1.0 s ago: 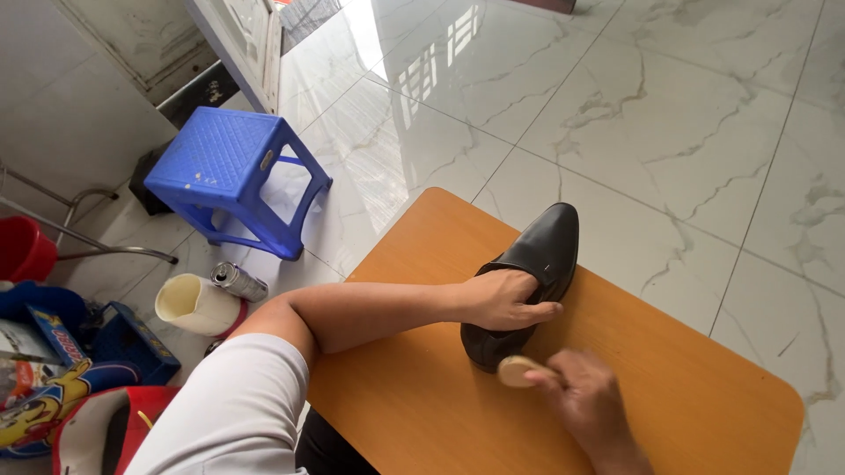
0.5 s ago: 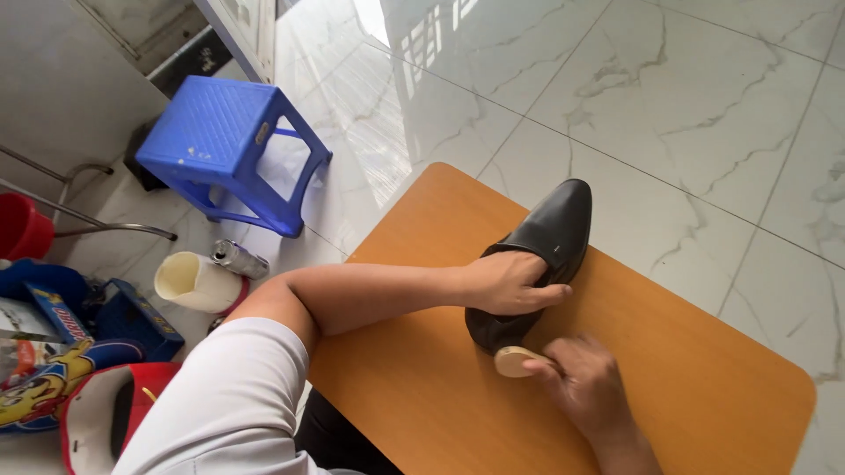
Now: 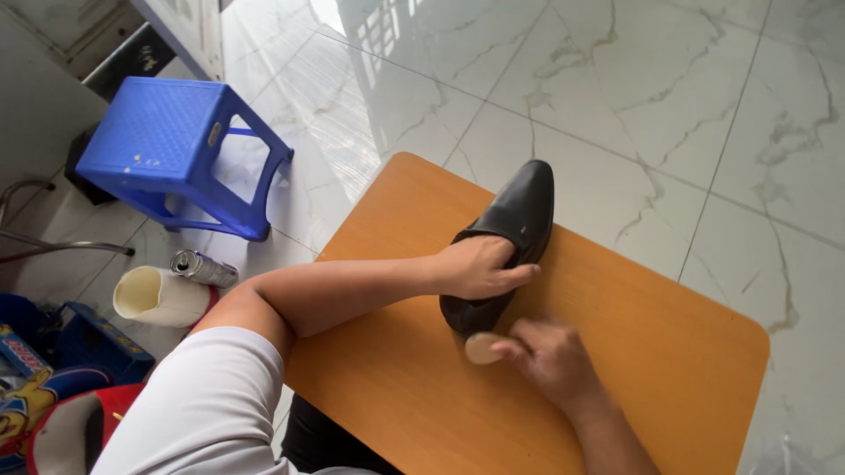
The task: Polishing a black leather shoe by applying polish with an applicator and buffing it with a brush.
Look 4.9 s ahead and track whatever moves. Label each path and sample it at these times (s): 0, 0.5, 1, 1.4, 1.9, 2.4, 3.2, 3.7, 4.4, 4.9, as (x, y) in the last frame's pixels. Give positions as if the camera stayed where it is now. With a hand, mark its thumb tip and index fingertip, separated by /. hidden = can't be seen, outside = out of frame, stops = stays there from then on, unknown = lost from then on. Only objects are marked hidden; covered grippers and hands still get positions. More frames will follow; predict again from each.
wooden polish applicator brush: (486, 348) (493, 342) (489, 349) (485, 342) (458, 344) (478, 337) (479, 350) (492, 336) (465, 348) (465, 351)
right hand: (491, 345)/(518, 349) (501, 340)/(526, 343) (497, 343)/(526, 355) (492, 336)/(521, 346) (464, 337)/(494, 350) (488, 332)/(513, 349) (492, 344)/(516, 362) (504, 331)/(520, 345) (473, 341)/(505, 359) (470, 346)/(501, 362)

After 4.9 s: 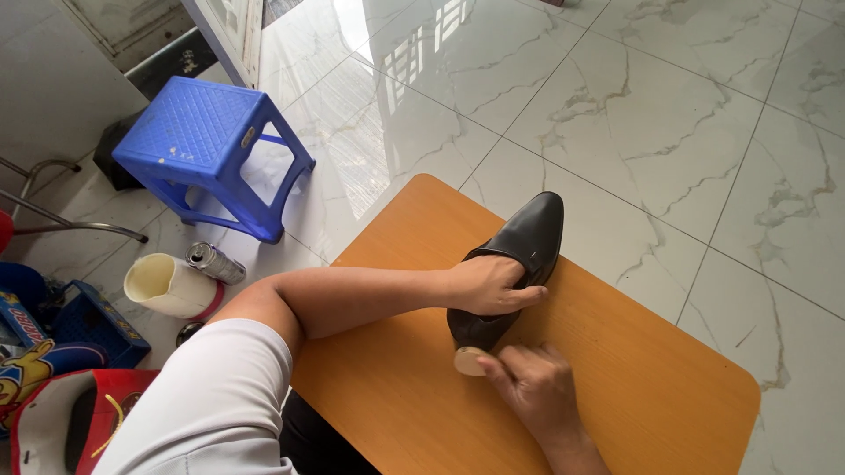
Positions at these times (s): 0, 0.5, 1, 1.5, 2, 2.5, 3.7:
wooden polish applicator brush: (473, 362) (495, 352) (507, 349) (496, 354) (475, 358) (491, 351) (497, 352)
black leather shoe: (515, 256) (537, 252) (546, 253) (544, 254) (518, 252) (519, 253) (542, 255)
left hand: (537, 292)/(495, 299) (556, 294)/(517, 292) (561, 288)/(515, 287) (561, 288)/(514, 288) (537, 288)/(497, 295) (539, 291)/(496, 297) (560, 291)/(513, 286)
right hand: (479, 357)/(505, 377) (506, 353)/(528, 368) (516, 353)/(533, 366) (504, 350)/(524, 365) (486, 355)/(511, 373) (500, 349)/(517, 369) (506, 348)/(527, 366)

